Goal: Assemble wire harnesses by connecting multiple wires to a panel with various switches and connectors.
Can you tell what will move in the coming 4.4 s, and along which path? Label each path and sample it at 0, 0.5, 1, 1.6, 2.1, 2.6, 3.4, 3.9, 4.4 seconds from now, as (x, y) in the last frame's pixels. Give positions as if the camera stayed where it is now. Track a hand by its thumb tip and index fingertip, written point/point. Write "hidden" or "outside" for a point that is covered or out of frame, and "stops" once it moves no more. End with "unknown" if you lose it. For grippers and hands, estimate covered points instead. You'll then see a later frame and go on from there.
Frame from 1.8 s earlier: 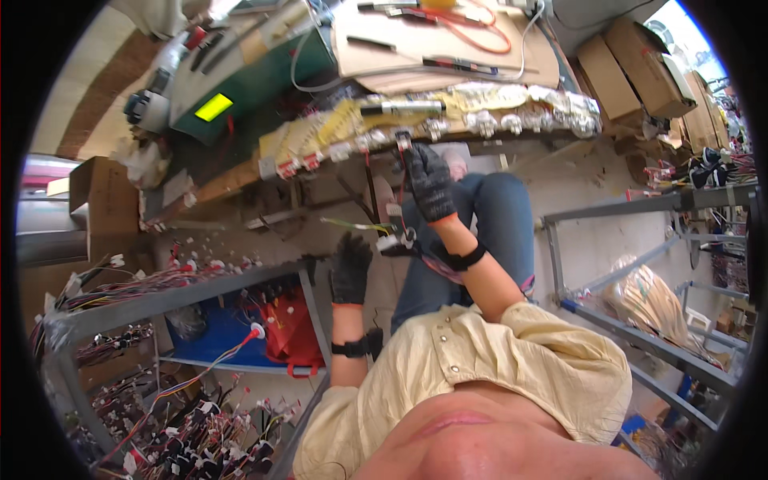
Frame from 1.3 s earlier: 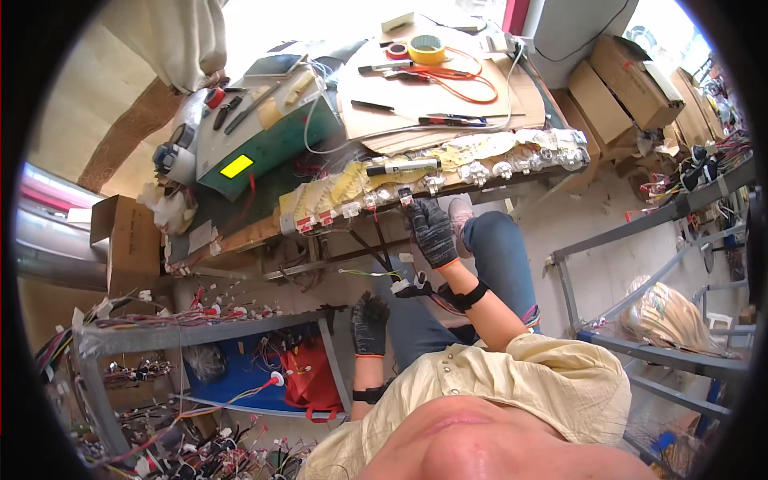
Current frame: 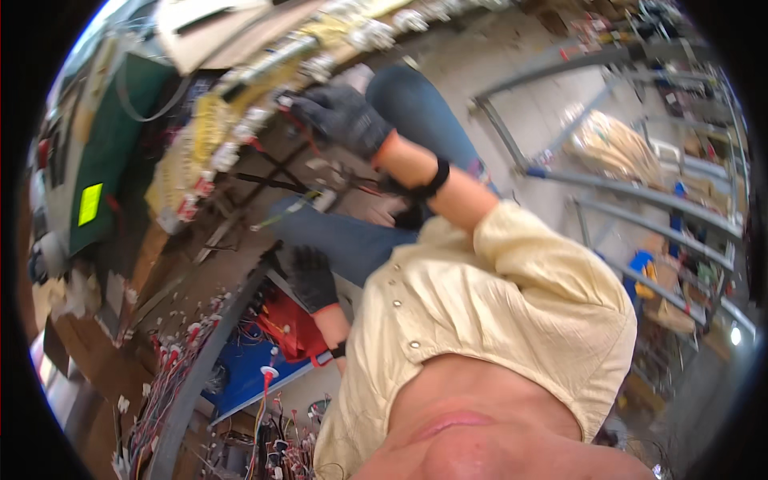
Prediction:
multicolored wire harness with white connectors: (348, 182) (391, 186) (403, 173) (377, 163) (353, 142) (362, 143) (460, 137) (460, 137) (369, 139)
left hand: (293, 266)/(296, 250) (313, 262)/(318, 243) (384, 228)/(383, 212) (562, 307)/(560, 268) (543, 304)/(528, 264) (394, 277)/(385, 240) outside (471, 428)/(520, 403) (457, 126)/(458, 104)
right hand: (298, 109)/(303, 122) (501, 174)/(493, 166) (476, 179)/(473, 165) (404, 146)/(386, 124) (335, 114)/(330, 117) (342, 96)/(337, 91) (614, 247)/(570, 263) (527, 140)/(503, 157) (440, 96)/(421, 107)

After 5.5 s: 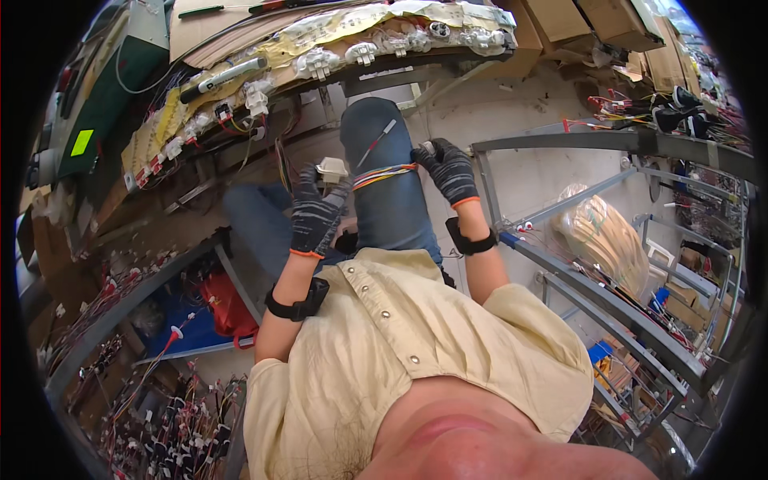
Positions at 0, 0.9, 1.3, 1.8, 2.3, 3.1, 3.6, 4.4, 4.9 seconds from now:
multicolored wire harness with white connectors: (366, 178) (343, 139) (356, 131) (359, 140) (363, 129) (350, 129) (350, 128) (337, 125) (336, 169)
left hand: (344, 182)/(331, 171) (325, 147)/(317, 125) (339, 135)/(327, 105) (331, 106)/(330, 90) (316, 97)/(322, 98) (315, 93)/(321, 99) (318, 120)/(318, 93) (307, 121)/(310, 121) (458, 216)/(453, 166)
right hand: (417, 152)/(427, 150) (373, 93)/(380, 71) (370, 93)/(378, 74) (373, 88)/(377, 73) (546, 101)/(549, 94) (417, 76)/(410, 74) (407, 76)/(397, 73) (497, 132)/(480, 116) (387, 206)/(384, 199)

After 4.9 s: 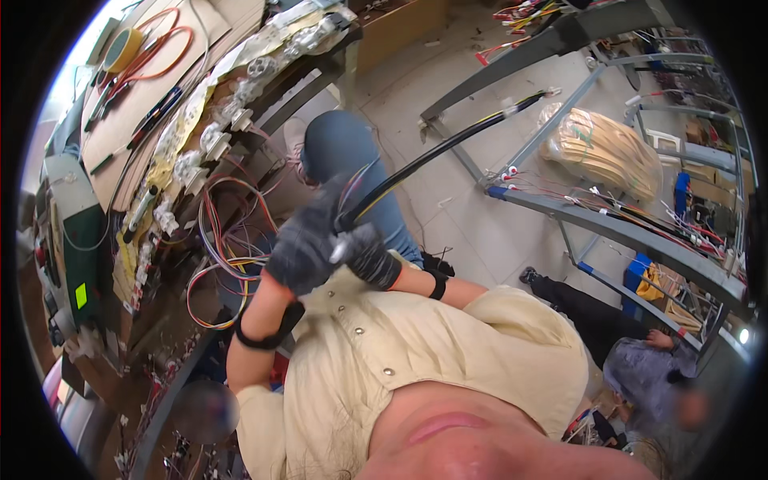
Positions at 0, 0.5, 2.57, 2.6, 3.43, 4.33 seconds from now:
multicolored wire harness with white connectors: (258, 234) (252, 235) (254, 194) stops
left hand: (369, 232)/(349, 183) (331, 254)/(340, 228) (330, 175)/(324, 155) (329, 174)/(323, 154) (337, 176)/(330, 152) (336, 163)/(331, 144)
right hand: (328, 236)/(324, 230) (388, 185)/(369, 179) (357, 34)/(356, 41) (357, 31)/(357, 41) (337, 56)/(332, 63) (325, 82)/(311, 81)

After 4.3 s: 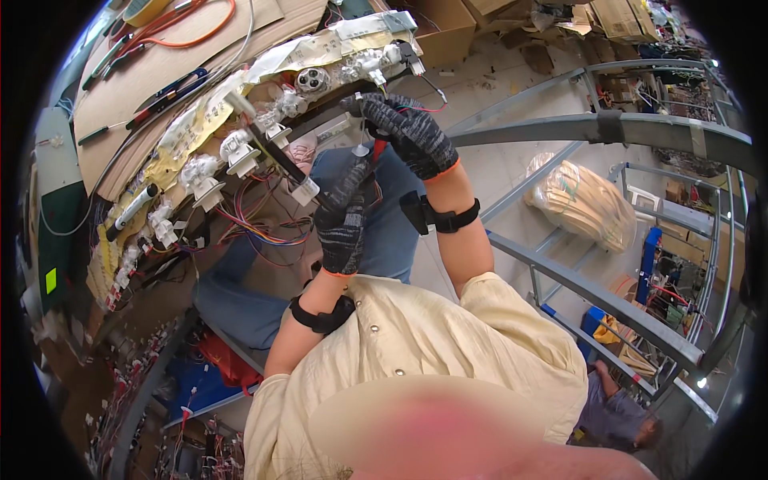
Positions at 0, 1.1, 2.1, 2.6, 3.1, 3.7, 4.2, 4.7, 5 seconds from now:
multicolored wire harness with white connectors: (270, 216) (274, 214) (270, 216) (272, 210) (269, 208) (267, 204) (264, 207) (256, 241) (247, 227)
left hand: (358, 197)/(358, 176) (344, 197)/(346, 176) (322, 209)/(318, 197) (344, 204)/(337, 189) (342, 185)/(332, 160) (333, 164)/(343, 151) (336, 164)/(347, 152) (238, 254)/(239, 252) (180, 260)/(182, 258)
right hand: (373, 110)/(357, 103) (369, 88)/(368, 96) (373, 88)/(375, 91) (333, 150)/(320, 147) (331, 116)/(325, 132) (349, 85)/(354, 72) (326, 87)/(319, 67) (321, 73)/(331, 63) (338, 73)/(339, 58)

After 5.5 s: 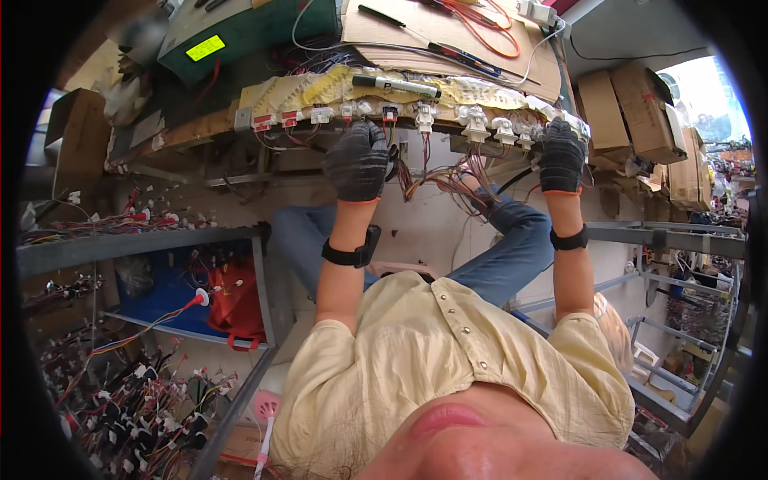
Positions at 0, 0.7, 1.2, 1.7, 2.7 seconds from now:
multicolored wire harness with white connectors: (446, 180) (434, 175) (429, 178) (442, 177) (441, 174)
left hand: (375, 127)/(368, 131) (353, 179)/(345, 184) (265, 158)/(257, 150) (261, 146)/(260, 138) (255, 139)/(263, 136)
right hand: (554, 131)/(555, 126) (545, 133)/(556, 123) (566, 151)/(588, 143) (563, 150)/(554, 147) (565, 150)/(560, 145)

